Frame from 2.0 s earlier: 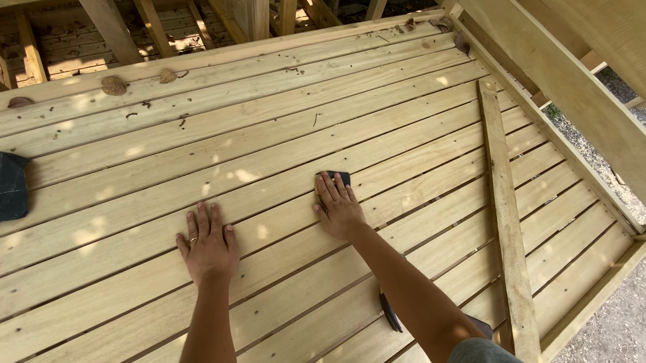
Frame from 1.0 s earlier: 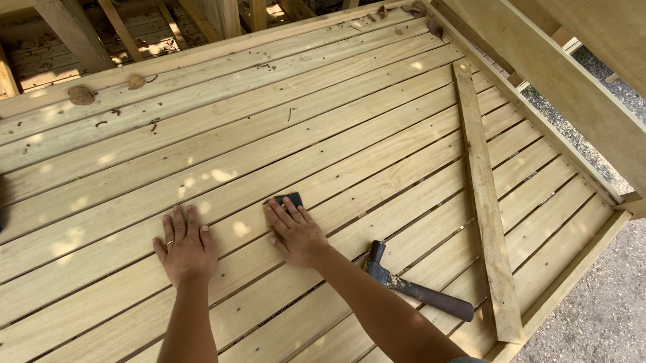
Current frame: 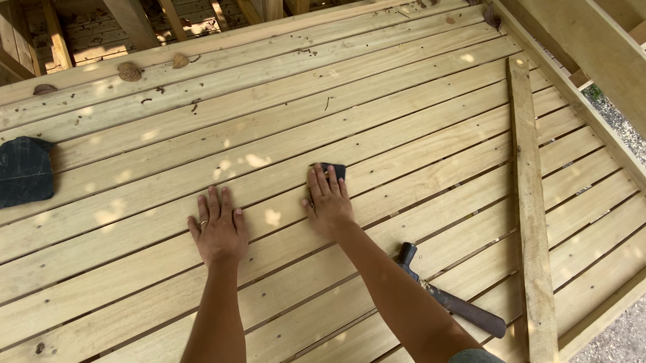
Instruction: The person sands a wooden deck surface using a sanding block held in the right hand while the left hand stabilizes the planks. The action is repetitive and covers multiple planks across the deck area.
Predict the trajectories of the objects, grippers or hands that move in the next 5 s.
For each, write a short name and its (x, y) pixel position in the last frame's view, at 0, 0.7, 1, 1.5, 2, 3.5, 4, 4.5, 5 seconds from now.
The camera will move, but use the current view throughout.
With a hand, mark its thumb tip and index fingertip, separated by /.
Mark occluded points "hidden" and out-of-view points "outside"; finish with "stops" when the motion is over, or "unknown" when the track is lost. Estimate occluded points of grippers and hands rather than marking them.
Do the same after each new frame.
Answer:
folded black and tan sandpaper: (332, 173) (377, 184) (373, 155) (376, 162) (378, 161) (325, 200) (261, 248) (286, 296) (280, 282)
left hand: (236, 210)/(224, 188) (235, 208)/(223, 186) (237, 207)/(223, 186) (318, 208)/(306, 185) (350, 206)/(336, 183) (207, 313)/(179, 296) (221, 305)/(196, 283) (225, 306)/(200, 283) (221, 316)/(200, 285)
right hand: (307, 201)/(315, 171) (350, 203)/(361, 176) (343, 171)/(354, 144) (351, 184)/(356, 156) (354, 186)/(356, 160) (300, 229)/(299, 197) (237, 289)/(236, 251) (265, 339)/(263, 298) (252, 320)/(255, 280)

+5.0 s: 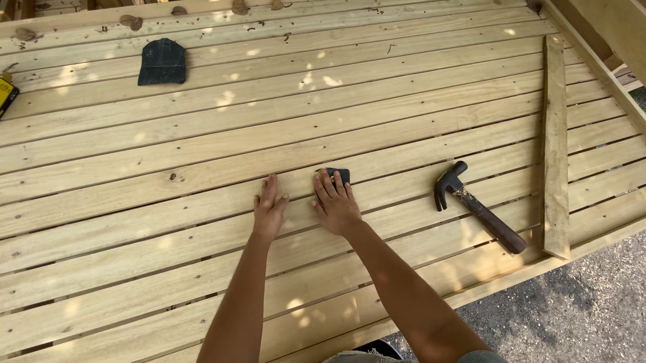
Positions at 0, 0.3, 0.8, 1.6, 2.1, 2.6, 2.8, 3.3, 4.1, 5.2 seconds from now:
folded black and tan sandpaper: (337, 177) (265, 241) (254, 220) (208, 171) (205, 153) (197, 205) (170, 166) (207, 169) (209, 135) (234, 134)
left hand: (289, 192)/(274, 171) (248, 218)/(249, 197) (246, 222)/(252, 217) (233, 186)/(218, 162) (226, 166)/(213, 143) (234, 212)/(203, 197) (205, 171)/(178, 154) (236, 178)/(217, 159) (233, 143)/(223, 127) (259, 142)/(245, 123)
right hand: (311, 203)/(316, 175) (262, 267)/(248, 255) (262, 196)/(262, 205) (288, 171)/(291, 149) stops

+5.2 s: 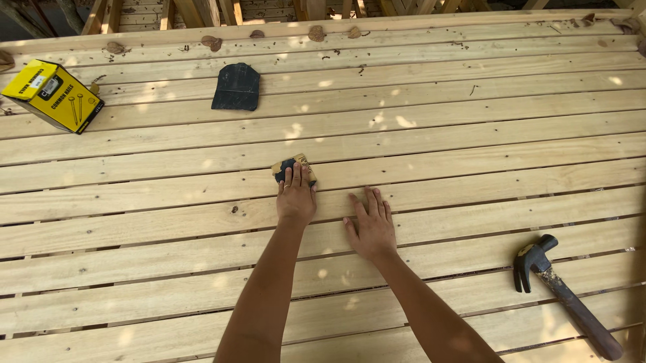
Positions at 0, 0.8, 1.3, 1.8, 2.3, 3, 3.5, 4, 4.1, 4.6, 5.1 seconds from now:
folded black and tan sandpaper: (293, 169) (279, 167) (274, 144) (288, 190) (291, 156) (296, 157) (311, 205) (310, 174) (313, 197) (319, 174) (281, 188)
left hand: (317, 181)/(305, 159) (302, 176)/(290, 157) (297, 149)/(286, 130) (310, 209)/(302, 185) (313, 169)/(306, 150) (322, 171)/(310, 149) (329, 228)/(323, 205) (334, 192)/(327, 169) (332, 219)/(328, 195) (338, 188)/(333, 170) (312, 204)/(299, 182)
right hand: (346, 218)/(353, 193) (346, 218)/(353, 192) (347, 219)/(354, 194) (357, 222)/(351, 196) (362, 218)/(359, 195) stops

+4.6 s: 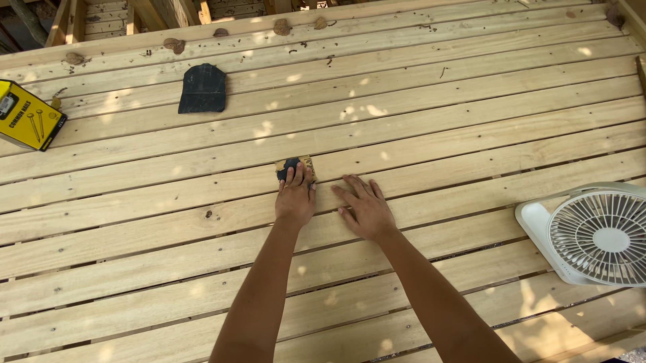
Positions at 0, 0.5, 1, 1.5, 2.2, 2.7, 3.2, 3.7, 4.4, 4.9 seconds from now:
folded black and tan sandpaper: (295, 169) (257, 187) (291, 173) (322, 159) (346, 162) (367, 163) (304, 143) (339, 161) (350, 186) (326, 166)
left hand: (314, 182)/(309, 164) (290, 201)/(275, 179) (312, 194)/(308, 171) (341, 179)/(335, 154) (361, 187)/(359, 163) (367, 183)/(369, 162) (331, 160)/(324, 138) (339, 186)/(346, 167) (349, 209)/(358, 192) (345, 188)/(340, 167)
right hand: (340, 209)/(334, 187) (341, 208)/(335, 187) (341, 208)/(335, 187) (353, 197)/(370, 171) (375, 195)/(373, 169) (383, 190)/(391, 167) stops

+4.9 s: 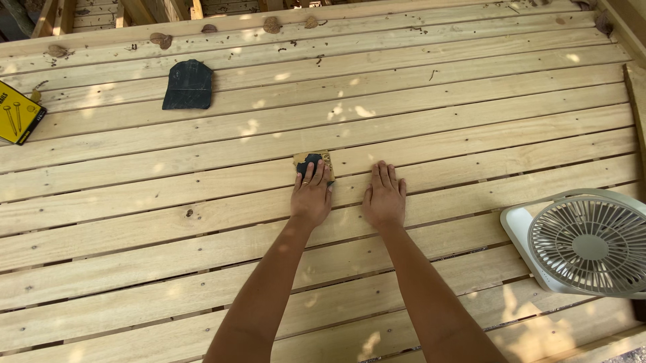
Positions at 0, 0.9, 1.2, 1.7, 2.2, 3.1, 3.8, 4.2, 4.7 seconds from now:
folded black and tan sandpaper: (313, 166) (338, 164) (321, 138) (337, 187) (344, 143) (349, 146) (348, 147) (337, 194) (348, 155)
left hand: (332, 189)/(328, 168) (355, 188)/(354, 167) (339, 156)/(337, 133) (350, 211)/(353, 190) (360, 161)/(359, 139) (365, 166)/(365, 146) (364, 165)/(364, 144) (351, 221)/(352, 197) (365, 174)/(364, 153)

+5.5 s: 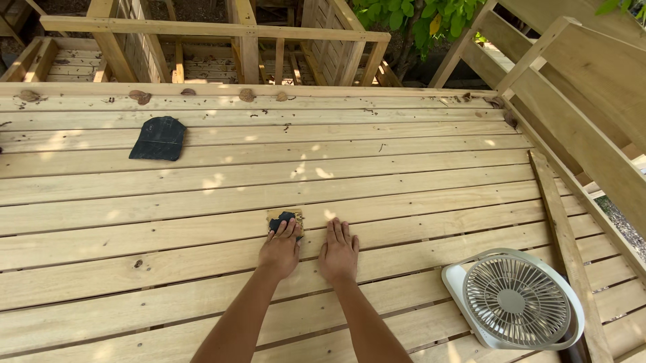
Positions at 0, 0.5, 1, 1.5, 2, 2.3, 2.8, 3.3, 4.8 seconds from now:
folded black and tan sandpaper: (285, 222) (293, 245) (270, 210) (278, 238) (280, 233) (275, 242) (267, 210) (275, 236) (280, 225)
left hand: (300, 241)/(299, 222) (302, 275)/(305, 252) (290, 230)/(290, 213) (291, 266)/(293, 243) (289, 259)/(291, 236) (288, 268)/(290, 246) (286, 227)/(279, 206) (285, 260)/(285, 237) (282, 251)/(286, 229)

